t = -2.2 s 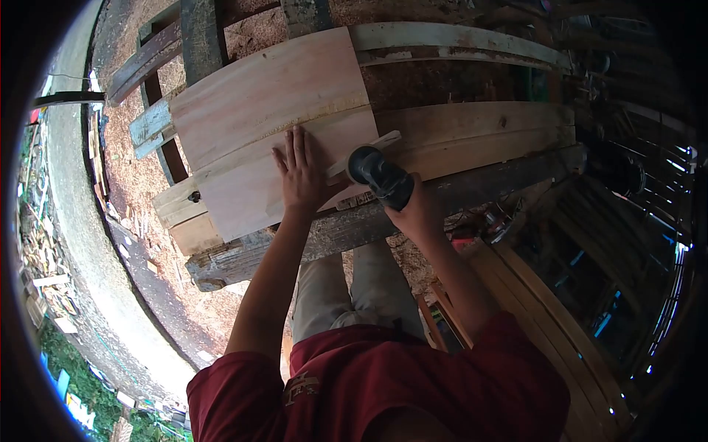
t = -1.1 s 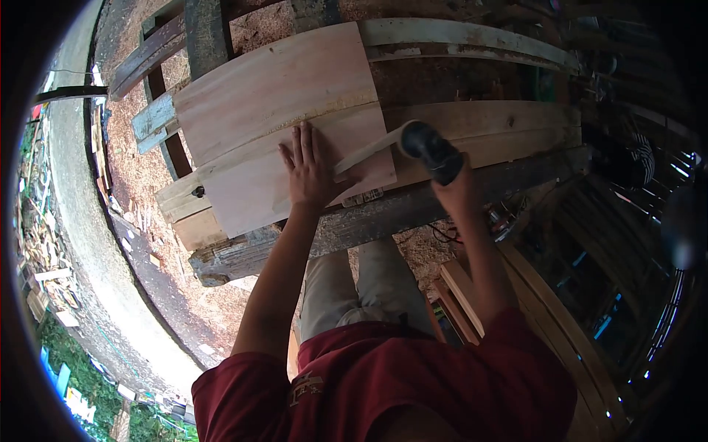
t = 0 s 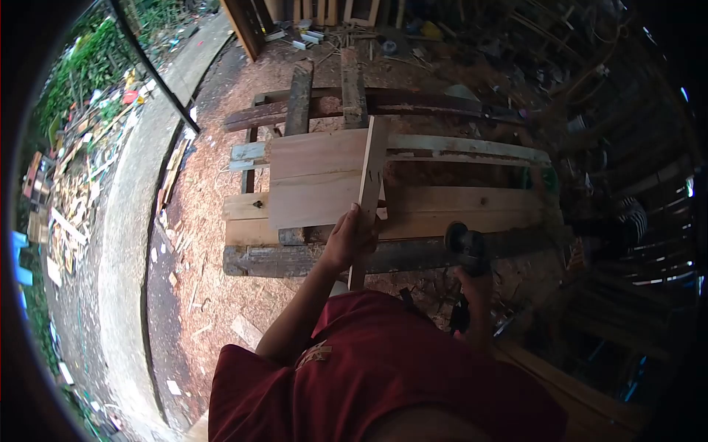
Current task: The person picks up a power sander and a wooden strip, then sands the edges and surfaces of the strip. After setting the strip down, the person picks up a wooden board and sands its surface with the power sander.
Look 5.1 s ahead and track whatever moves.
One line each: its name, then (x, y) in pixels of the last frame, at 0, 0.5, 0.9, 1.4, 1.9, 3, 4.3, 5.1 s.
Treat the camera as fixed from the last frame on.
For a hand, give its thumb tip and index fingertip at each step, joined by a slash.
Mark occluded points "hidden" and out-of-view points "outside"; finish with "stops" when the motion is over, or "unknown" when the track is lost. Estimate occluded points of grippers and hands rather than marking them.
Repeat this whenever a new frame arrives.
black power sander: (469, 254) (468, 271) (463, 284) (453, 267) (430, 243) (445, 207) (395, 205) (360, 213)
thin wooden strip: (367, 201) (394, 268) (395, 276) (351, 229) (331, 183) (362, 200) (360, 199) (355, 199)
left hand: (352, 203)/(380, 212) (374, 272)/(404, 286) (375, 279)/(410, 290) (328, 209)/(358, 220) (311, 159)/(336, 176) (358, 196)/(351, 203) (334, 215)/(330, 208) (333, 218)/(329, 209)
right hand: (457, 270)/(471, 259) (459, 289)/(469, 271) (456, 305)/(465, 285) (444, 286)/(454, 270) (415, 259)/(431, 247) (435, 217)/(447, 216) (385, 219)/(401, 210) (357, 227)/(371, 211)

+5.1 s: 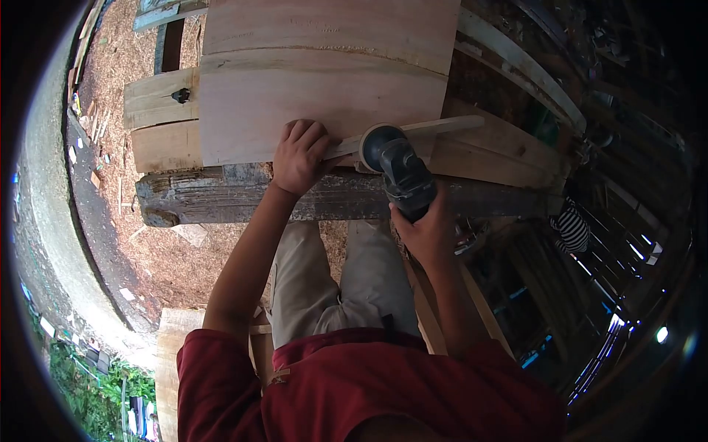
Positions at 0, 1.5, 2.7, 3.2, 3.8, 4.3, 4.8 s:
black power sander: (403, 175) (413, 171) (483, 155) (412, 169) (446, 167) (512, 168) (499, 198)
thin wooden strip: (396, 133) (403, 140) (396, 138) (400, 138) (402, 140) (399, 137) (429, 145)
left hand: (340, 158)/(334, 140) (341, 157)/(337, 141) (338, 154)/(340, 137) (341, 155)/(340, 137) (338, 155)/(340, 138) (336, 154)/(340, 140) (373, 181)/(387, 176)
right hand: (393, 206)/(424, 179) (406, 204)/(440, 174) (474, 180)/(495, 166) (404, 199)/(442, 169) (437, 197)/(470, 173) (500, 187)/(519, 176) (486, 217)/(497, 209)

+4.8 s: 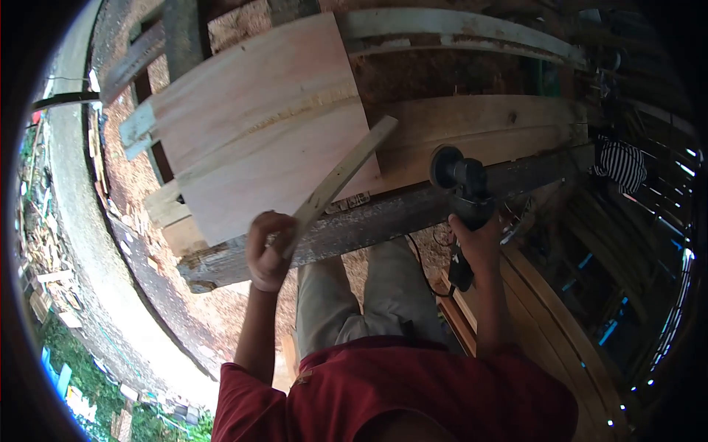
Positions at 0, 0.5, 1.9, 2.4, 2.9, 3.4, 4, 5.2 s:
black power sander: (467, 191) (527, 273) (504, 324) (489, 322) (483, 320) (465, 316) (469, 314) (460, 302)
thin wooden strip: (334, 183) (285, 269) (293, 208) (298, 179) (304, 175) (285, 180) (280, 193) (276, 174)
left hand: (297, 233)/(291, 231) (319, 377)/(313, 401) (309, 292)/(313, 296) (309, 245)/(288, 233) (318, 249)/(321, 236) (285, 231)/(309, 229) (285, 252)/(298, 249) (280, 242)/(277, 235)
right hand: (454, 218)/(472, 203) (494, 302)/(520, 274) (471, 349)/(503, 314) (459, 345)/(482, 318) (453, 344)/(477, 316) (436, 345)/(462, 308) (440, 340)/(467, 304) (427, 330)/(449, 296)

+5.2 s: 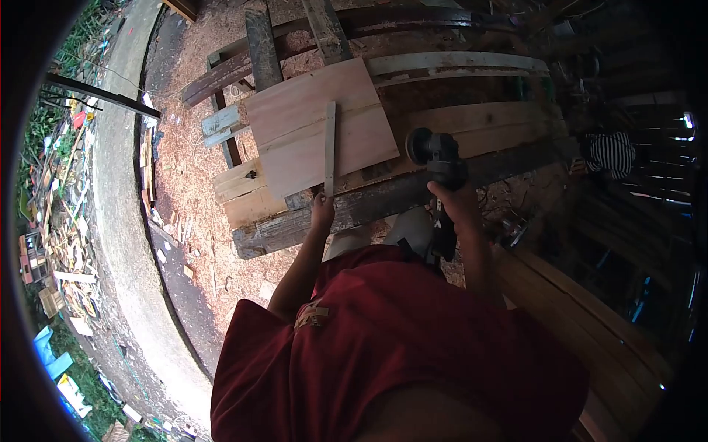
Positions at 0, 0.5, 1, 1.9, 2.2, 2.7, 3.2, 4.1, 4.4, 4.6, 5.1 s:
black power sander: (445, 167) (435, 139) (451, 150) (489, 149) (502, 133) (464, 118) (434, 123) (430, 123) stops
thin wooden strip: (330, 150) (330, 153) (330, 153) (330, 153) (332, 144) (373, 115) stops
left hand: (330, 194)/(327, 195) (412, 218)/(408, 213) (421, 216)/(423, 233) (380, 172)/(364, 161) (335, 151)/(327, 142) (381, 113)/(362, 98) (380, 114)/(360, 93) stops
right hand: (429, 185)/(440, 172) (424, 136)/(425, 137) (439, 155)/(440, 155) (476, 159)/(480, 158) (489, 140)/(492, 141) (455, 132)/(467, 131) (429, 139)/(440, 135) (424, 140)/(437, 134) stops

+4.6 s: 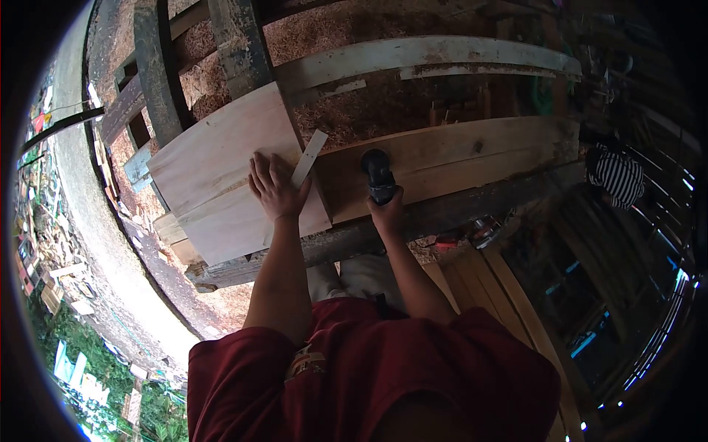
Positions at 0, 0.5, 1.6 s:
black power sander: (379, 178) (377, 178) (376, 208)
thin wooden strip: (295, 183) (294, 186) (281, 205)
left hand: (307, 175)/(272, 153) (307, 174)/(271, 153) (296, 197)/(286, 186)
right hand: (369, 197)/(390, 187) (367, 198)/(387, 186) (383, 231)/(402, 224)

